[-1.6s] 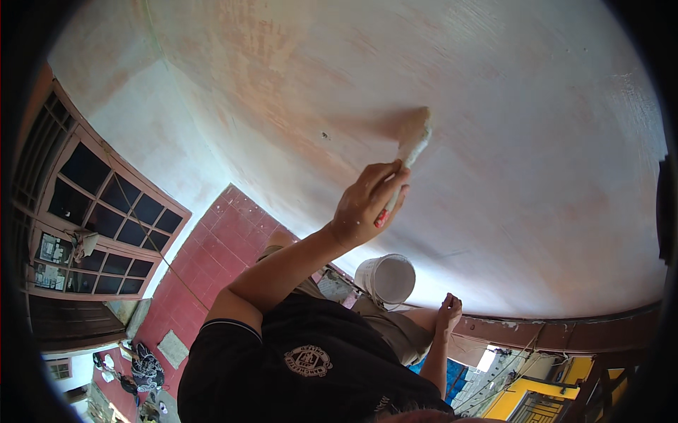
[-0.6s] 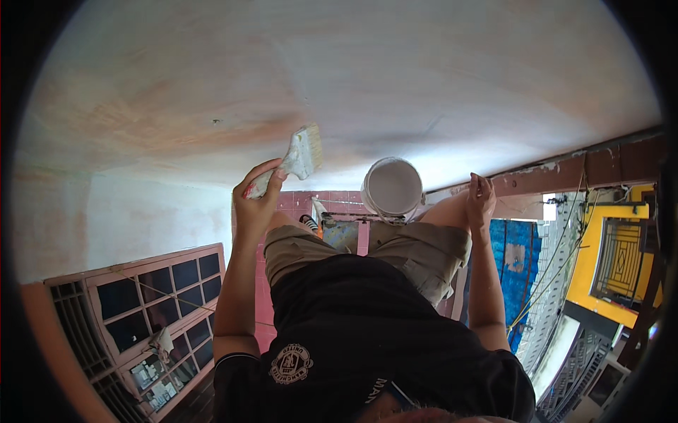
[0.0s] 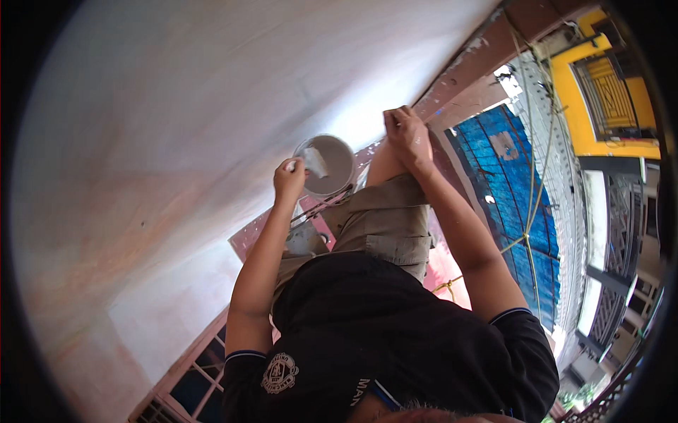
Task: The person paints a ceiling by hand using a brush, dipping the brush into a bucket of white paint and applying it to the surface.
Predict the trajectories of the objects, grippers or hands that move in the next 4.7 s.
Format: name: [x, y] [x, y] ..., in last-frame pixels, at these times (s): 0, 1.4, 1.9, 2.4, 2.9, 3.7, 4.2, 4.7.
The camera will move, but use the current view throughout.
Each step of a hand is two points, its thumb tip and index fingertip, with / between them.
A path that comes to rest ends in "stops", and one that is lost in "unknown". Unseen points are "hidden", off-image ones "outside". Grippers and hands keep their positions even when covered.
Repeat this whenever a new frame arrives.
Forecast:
left hand: [299, 155]/[302, 157] [309, 155]/[312, 160] [312, 159]/[314, 162] [313, 154]/[316, 156] [312, 156]/[315, 159] stops

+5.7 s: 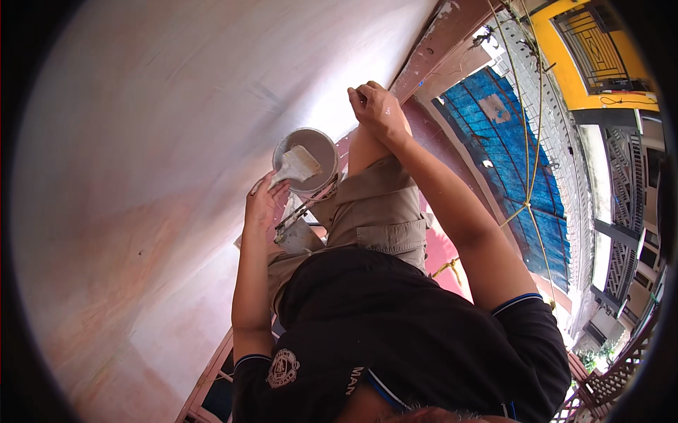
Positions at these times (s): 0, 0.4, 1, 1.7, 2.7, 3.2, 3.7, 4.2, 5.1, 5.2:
white paintbrush with red-tipped handle: [289, 169] [261, 188] [122, 268] [111, 305] [116, 316] [115, 246] [97, 291] [90, 294] [116, 319] [114, 292]
left hand: [268, 173]/[276, 169] [238, 206]/[246, 193] [142, 294]/[129, 281] [122, 305]/[114, 306] [125, 323]/[119, 320] [155, 247]/[119, 262] [109, 313]/[101, 301] [107, 284]/[92, 297] [122, 322]/[118, 321] [131, 290]/[119, 294]
right hand: [352, 87]/[359, 94] [359, 86]/[366, 89] [357, 82]/[361, 84] stops

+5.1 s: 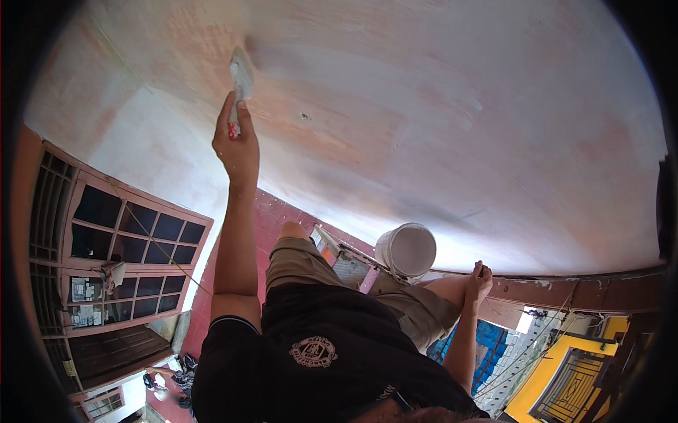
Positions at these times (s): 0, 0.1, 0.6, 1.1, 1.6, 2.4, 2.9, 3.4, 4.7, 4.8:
white paintbrush with red-tipped handle: [240, 89] [290, 93] [404, 161] [248, 110] [410, 212] [404, 244] [404, 246] [404, 245] [333, 138] [304, 126]
left hand: [243, 100]/[234, 90] [298, 120]/[288, 100] [390, 191]/[391, 165] [252, 123]/[244, 114] [400, 227]/[403, 211] [412, 240]/[404, 241] [410, 243]/[402, 242] [406, 238]/[403, 239] [310, 162]/[312, 146] [286, 148]/[286, 133]

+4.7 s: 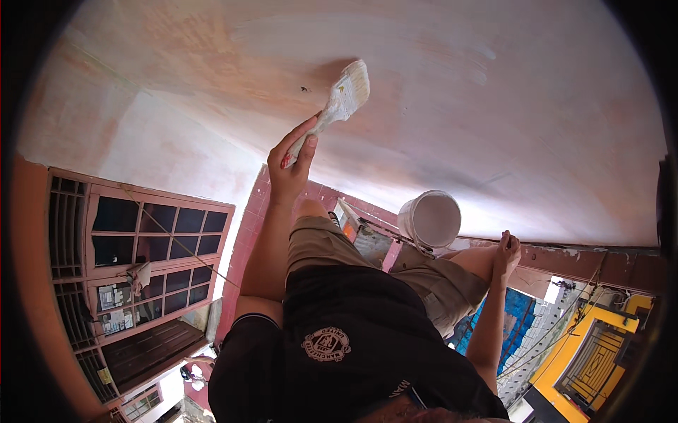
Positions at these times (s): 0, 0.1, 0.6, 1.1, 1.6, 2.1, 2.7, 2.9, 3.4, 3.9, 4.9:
white paintbrush with red-tipped handle: [334, 108] [301, 99] [250, 90] [407, 138] [251, 93] [331, 95] [237, 108] [258, 98] [365, 133] [242, 92] [335, 56]
left hand: [312, 136]/[313, 119] [285, 125]/[283, 110] [255, 101]/[247, 94] [403, 175]/[400, 146] [247, 110]/[242, 98] [347, 129]/[331, 106] [239, 119]/[233, 112] [264, 111]/[256, 102] [365, 164]/[360, 141] [251, 104]/[243, 100] [304, 76]/[305, 55]

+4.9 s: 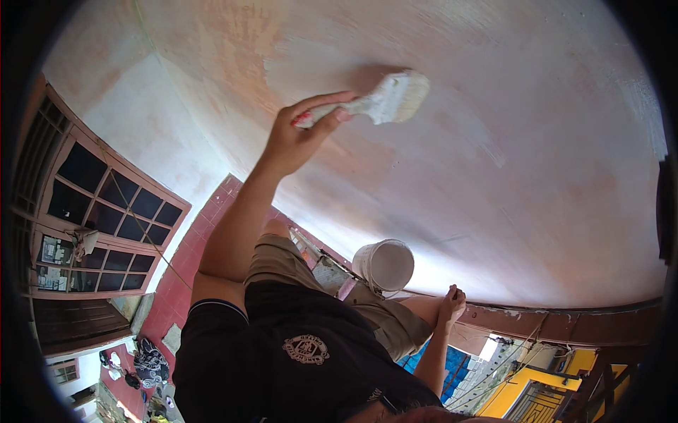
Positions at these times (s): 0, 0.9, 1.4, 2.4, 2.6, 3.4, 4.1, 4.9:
white paintbrush with red-tipped handle: [371, 104] [456, 159] [286, 32] [482, 161] [385, 74] [484, 188] [271, 109] [392, 258]
left hand: [342, 109]/[345, 92] [436, 180]/[446, 144] [257, 31]/[262, 25] [465, 184]/[481, 148] [360, 77]/[362, 60] [467, 222]/[489, 194] [258, 121]/[257, 109] [396, 257]/[391, 253]

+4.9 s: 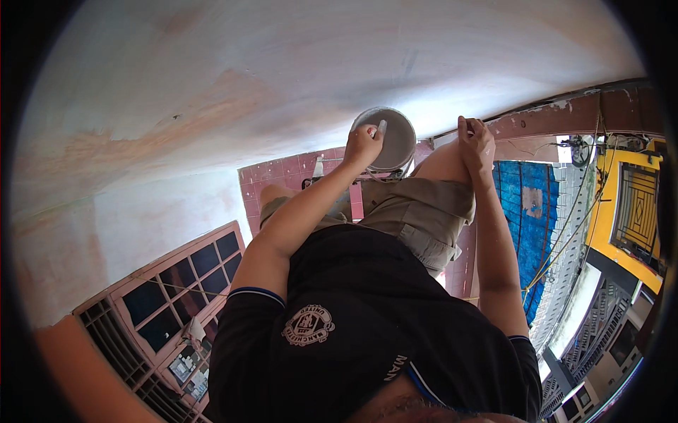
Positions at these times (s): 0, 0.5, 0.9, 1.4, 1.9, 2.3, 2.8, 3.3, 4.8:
white paintbrush with red-tipped handle: [379, 131] [380, 131] [382, 130] [381, 131] [363, 136] [355, 136] [272, 133] [199, 129] [255, 111]
left hand: [381, 128]/[376, 127] [381, 128]/[377, 133] [383, 126]/[380, 131] [382, 129]/[376, 132] [348, 128]/[351, 130] [323, 132]/[338, 133] [247, 158]/[256, 140] [194, 160]/[192, 146] [265, 140]/[246, 121]

